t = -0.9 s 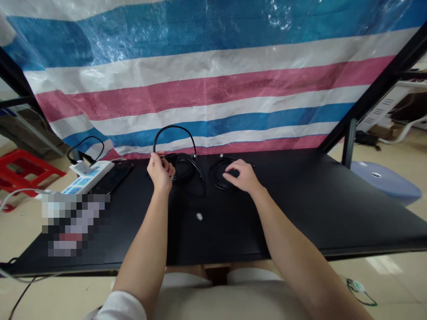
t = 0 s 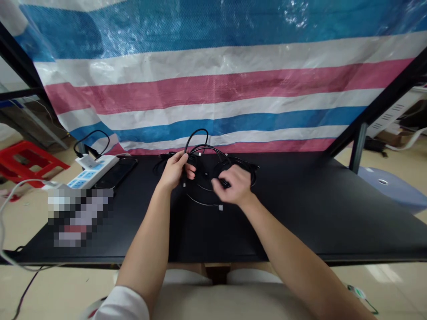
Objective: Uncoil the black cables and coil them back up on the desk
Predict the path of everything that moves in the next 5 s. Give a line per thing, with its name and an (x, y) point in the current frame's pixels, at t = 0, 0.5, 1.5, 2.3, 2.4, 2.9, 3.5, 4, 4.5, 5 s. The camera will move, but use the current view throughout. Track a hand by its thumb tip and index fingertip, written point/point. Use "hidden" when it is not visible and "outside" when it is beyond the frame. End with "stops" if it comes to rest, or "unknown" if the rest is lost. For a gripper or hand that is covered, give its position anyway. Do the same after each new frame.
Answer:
black cable: (206, 160) (202, 161) (219, 155) (209, 153) (209, 154) (204, 154) (247, 150) (207, 173) (224, 155) (239, 137)
left hand: (191, 152)/(190, 152) (183, 147)/(183, 152) (128, 151)/(140, 154) (196, 160)/(183, 142) (195, 158)/(182, 140) (183, 152)/(179, 144) (163, 146)/(156, 138) (161, 144)/(158, 143) unknown
right hand: (210, 179)/(216, 180) (200, 204)/(201, 205) (329, 158)/(311, 171) (209, 191)/(216, 178) (207, 182)/(211, 180) (208, 179)/(212, 182) (278, 142)/(274, 160) (221, 209)/(229, 193) (249, 151)/(251, 161) (278, 139)/(263, 159)

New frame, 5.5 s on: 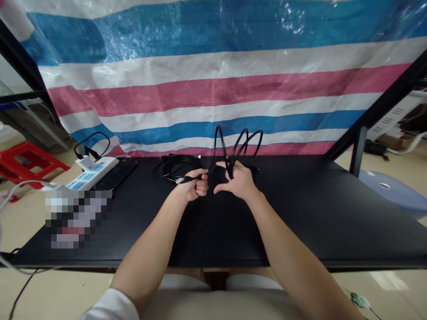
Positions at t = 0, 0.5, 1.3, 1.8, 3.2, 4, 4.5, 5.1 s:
black cable: (230, 151) (225, 159) (218, 172) (214, 168) (213, 171) (235, 164) (237, 162) (181, 158)
left hand: (209, 170)/(200, 178) (192, 164)/(189, 170) (206, 170)/(210, 162) (199, 166)/(200, 165) (203, 170)/(199, 176) (192, 173)/(195, 172) (200, 176)/(194, 172) (197, 178)/(197, 172)
right hand: (209, 187)/(215, 171) (215, 169)/(224, 178) (220, 180)/(227, 180) (222, 168)/(227, 169) (219, 170)/(226, 177) (254, 153)/(247, 171) (254, 152)/(247, 169) (191, 149)/(193, 160)

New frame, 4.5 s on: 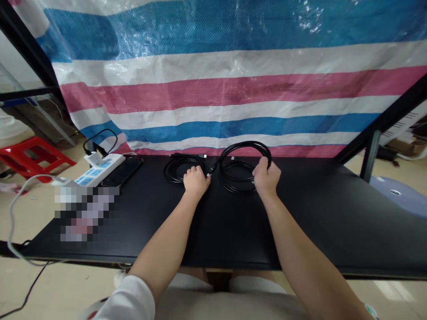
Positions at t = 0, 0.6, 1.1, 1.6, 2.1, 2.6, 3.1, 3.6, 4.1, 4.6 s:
black cable: (244, 163) (186, 156) (188, 161) (186, 165) (184, 164) (184, 167) stops
left hand: (206, 175)/(200, 171) (203, 177)/(202, 171) (203, 179)/(202, 180) (180, 169)/(171, 165) (197, 177)/(199, 171) (199, 176)/(196, 175) (197, 173)/(198, 172) (201, 174)/(199, 168) (212, 172)/(210, 164) (207, 162)/(203, 153)
right hand: (263, 153)/(255, 170) (197, 148)/(199, 159) (198, 160)/(198, 165) (196, 160)/(199, 160) (202, 158)/(199, 156) (190, 163)/(193, 156) (229, 146)/(225, 157) (262, 166)/(259, 167) (256, 172)/(259, 169) (259, 163)/(259, 161)

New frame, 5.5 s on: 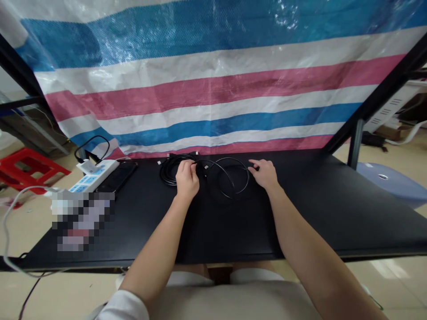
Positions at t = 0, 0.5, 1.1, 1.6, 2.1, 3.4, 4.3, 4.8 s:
black cable: (228, 175) (228, 157) (222, 160) (220, 160) (226, 162) (219, 176) (178, 163) (182, 167)
left hand: (192, 163)/(196, 165) (144, 148)/(152, 162) (144, 154)/(150, 163) (174, 155)/(179, 161) (193, 157)/(189, 172) (217, 181)/(208, 180) (169, 170)/(164, 162) (164, 170)/(163, 168)
right hand: (249, 168)/(244, 162) (273, 161)/(276, 160) (292, 152)/(296, 160) (251, 158)/(256, 166) (241, 163)/(248, 162) (223, 175)/(235, 176) (193, 161)/(192, 161) (183, 184)/(189, 177)

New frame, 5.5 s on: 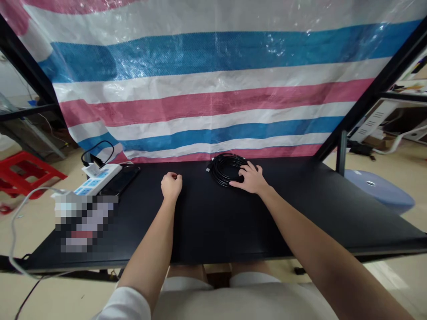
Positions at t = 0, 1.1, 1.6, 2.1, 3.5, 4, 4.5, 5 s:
black cable: (228, 166) (232, 166) (232, 166) (232, 166) (225, 162) (206, 159) (204, 163) (201, 164)
right hand: (229, 182)/(235, 177) (259, 165)/(255, 169) (259, 165)/(254, 169) (257, 164)/(253, 168) (257, 160)/(247, 157) (247, 169)/(247, 163) (249, 170)/(247, 166) (228, 159)/(226, 157)

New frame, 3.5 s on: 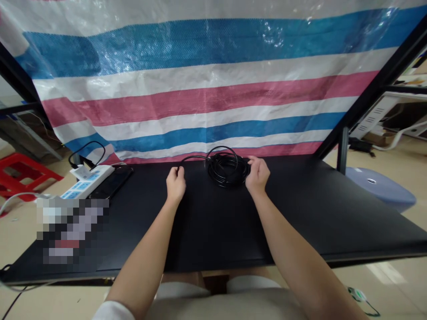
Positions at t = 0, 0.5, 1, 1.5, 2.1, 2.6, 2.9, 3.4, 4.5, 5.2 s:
black cable: (220, 162) (200, 159) (198, 164) (196, 164) (196, 158) (194, 178) (199, 178) (204, 169) (218, 161) (210, 174)
left hand: (182, 167)/(180, 174) (147, 165)/(151, 170) (143, 167)/(147, 172) (146, 170)/(150, 174) (142, 169)/(147, 174) (135, 172)/(141, 179) (134, 174)/(140, 176) unknown
right hand: (253, 160)/(243, 157) (244, 169)/(244, 163) (246, 170)/(244, 166) (224, 158)/(222, 157) (228, 145)/(227, 144) (254, 167)/(256, 164) (265, 166)/(271, 169) (275, 150)/(268, 164) (228, 166)/(234, 167) (217, 172)/(227, 180)

